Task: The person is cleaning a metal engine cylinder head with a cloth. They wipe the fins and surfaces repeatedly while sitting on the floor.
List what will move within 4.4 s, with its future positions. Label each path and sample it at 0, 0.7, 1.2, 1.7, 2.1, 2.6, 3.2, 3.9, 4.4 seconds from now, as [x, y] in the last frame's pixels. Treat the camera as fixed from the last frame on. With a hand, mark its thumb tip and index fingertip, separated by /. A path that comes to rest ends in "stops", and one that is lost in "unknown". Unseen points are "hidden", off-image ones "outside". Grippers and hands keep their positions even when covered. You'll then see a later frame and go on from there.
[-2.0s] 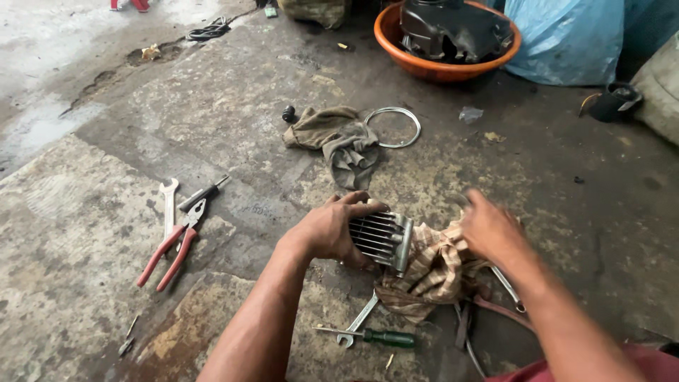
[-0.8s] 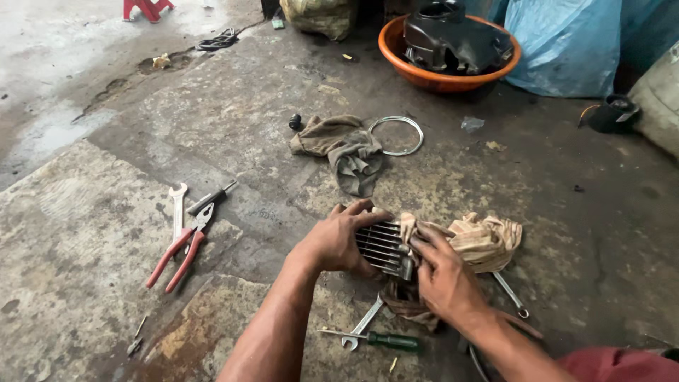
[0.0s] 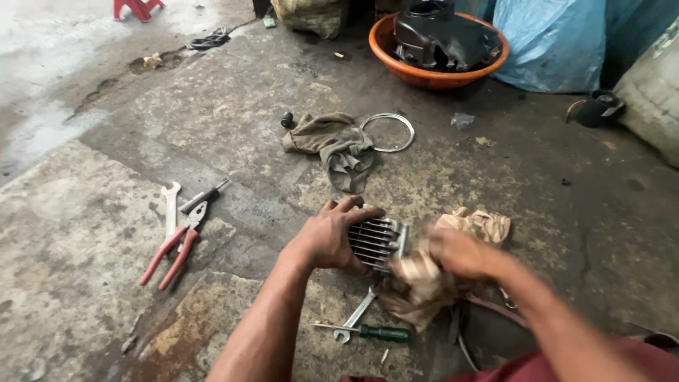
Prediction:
finned metal cylinder head: [373, 242] [371, 233] [372, 232] [367, 232] [370, 231] [368, 230] [370, 232] [391, 230] [394, 216]
beige striped cloth: [443, 260] [441, 279] [441, 279] [441, 279] [441, 279] [441, 279] [441, 279] [435, 255] [413, 267]
small flat metal scraper: hidden hidden [398, 223] [388, 211] [406, 205] [400, 219] [409, 220] hidden hidden
left hand: [363, 274]/[380, 210] [375, 261]/[366, 200] [377, 260]/[358, 201] [372, 263]/[363, 203] [373, 258]/[358, 200] [376, 257]/[358, 200] [375, 262]/[363, 199] [391, 264]/[387, 200] [399, 245]/[389, 187]
right hand: [433, 261]/[419, 254] [475, 281]/[474, 254] [404, 225]/[407, 219] [390, 221]/[395, 215] [414, 218]/[415, 213] [402, 223]/[406, 216] [413, 222]/[419, 217] [464, 269]/[479, 258] [466, 251]/[466, 247]

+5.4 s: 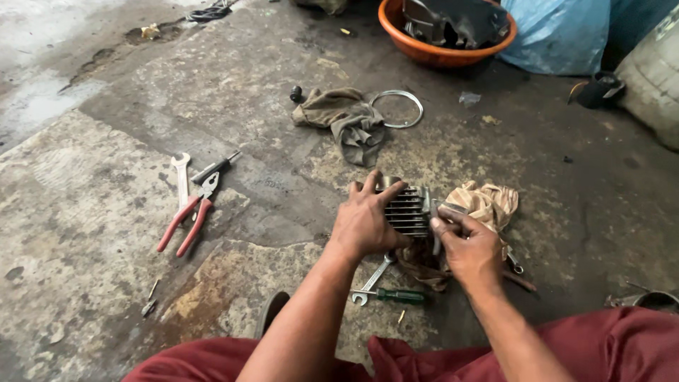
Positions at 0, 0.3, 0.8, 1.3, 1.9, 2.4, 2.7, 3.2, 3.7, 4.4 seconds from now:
finned metal cylinder head: [403, 211] [396, 207] [391, 215] [389, 212] [388, 211] [385, 209] [384, 212] [386, 213] [389, 213] [396, 227]
small flat metal scraper: [448, 214] [425, 191] [426, 220] [415, 188] [433, 235] [415, 199] [408, 191] [423, 207] [421, 191] [427, 215]
left hand: [405, 247]/[403, 182] [400, 236]/[394, 175] [395, 247]/[389, 183] [395, 245]/[386, 185] [392, 242]/[381, 182] [389, 242]/[379, 179] [388, 245]/[382, 184] [392, 244]/[382, 181] [393, 247]/[387, 185] [383, 262]/[403, 196]
right hand: [437, 223]/[443, 213] [416, 193]/[422, 191] [422, 219]/[424, 213] [408, 191]/[413, 188] [430, 228]/[437, 225] [409, 206]/[413, 200] [403, 204]/[408, 201] [421, 213]/[425, 208] [407, 192]/[414, 193] [432, 219]/[433, 212]

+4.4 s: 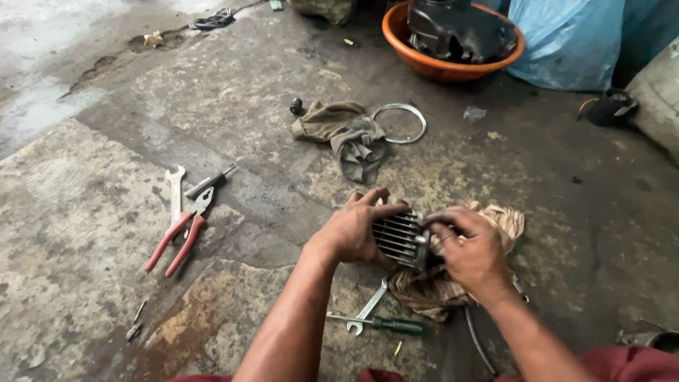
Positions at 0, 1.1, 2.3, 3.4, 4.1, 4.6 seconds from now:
small flat metal scraper: [430, 225] [436, 231] [432, 215] [432, 209] [427, 224] hidden
right hand: [435, 229]/[435, 221] [431, 230]/[429, 225] [433, 212]/[433, 207] [429, 210]/[428, 203] [441, 232]/[427, 222] [435, 243]/[420, 231]

